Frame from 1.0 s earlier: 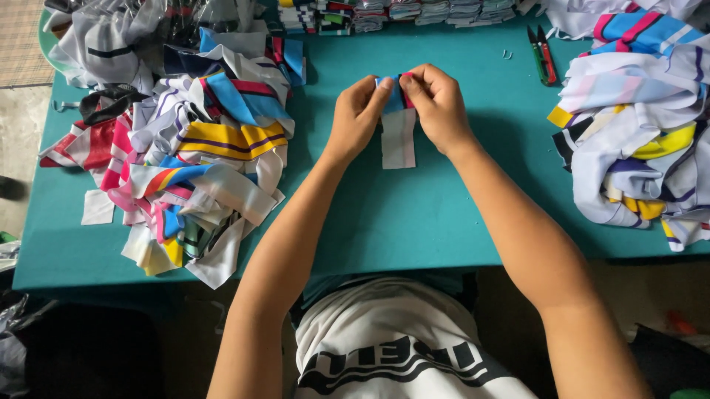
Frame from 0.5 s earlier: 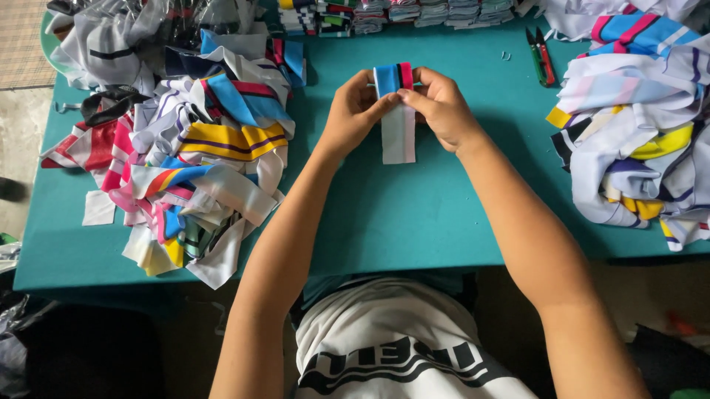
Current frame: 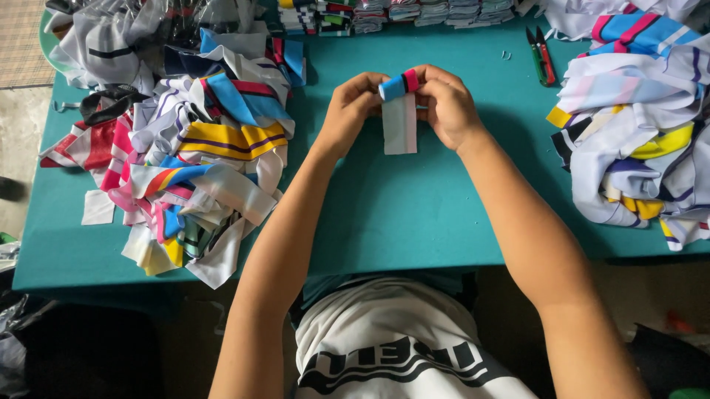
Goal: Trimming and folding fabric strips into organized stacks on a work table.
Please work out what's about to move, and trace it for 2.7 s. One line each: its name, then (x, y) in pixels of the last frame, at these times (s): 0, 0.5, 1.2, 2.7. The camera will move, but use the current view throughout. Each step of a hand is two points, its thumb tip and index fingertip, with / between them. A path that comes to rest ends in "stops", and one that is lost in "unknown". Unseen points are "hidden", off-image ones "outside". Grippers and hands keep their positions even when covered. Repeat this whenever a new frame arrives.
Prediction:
right hand: (417, 86)/(405, 83) (403, 86)/(397, 82) (403, 89)/(396, 78) (412, 95)/(411, 86)

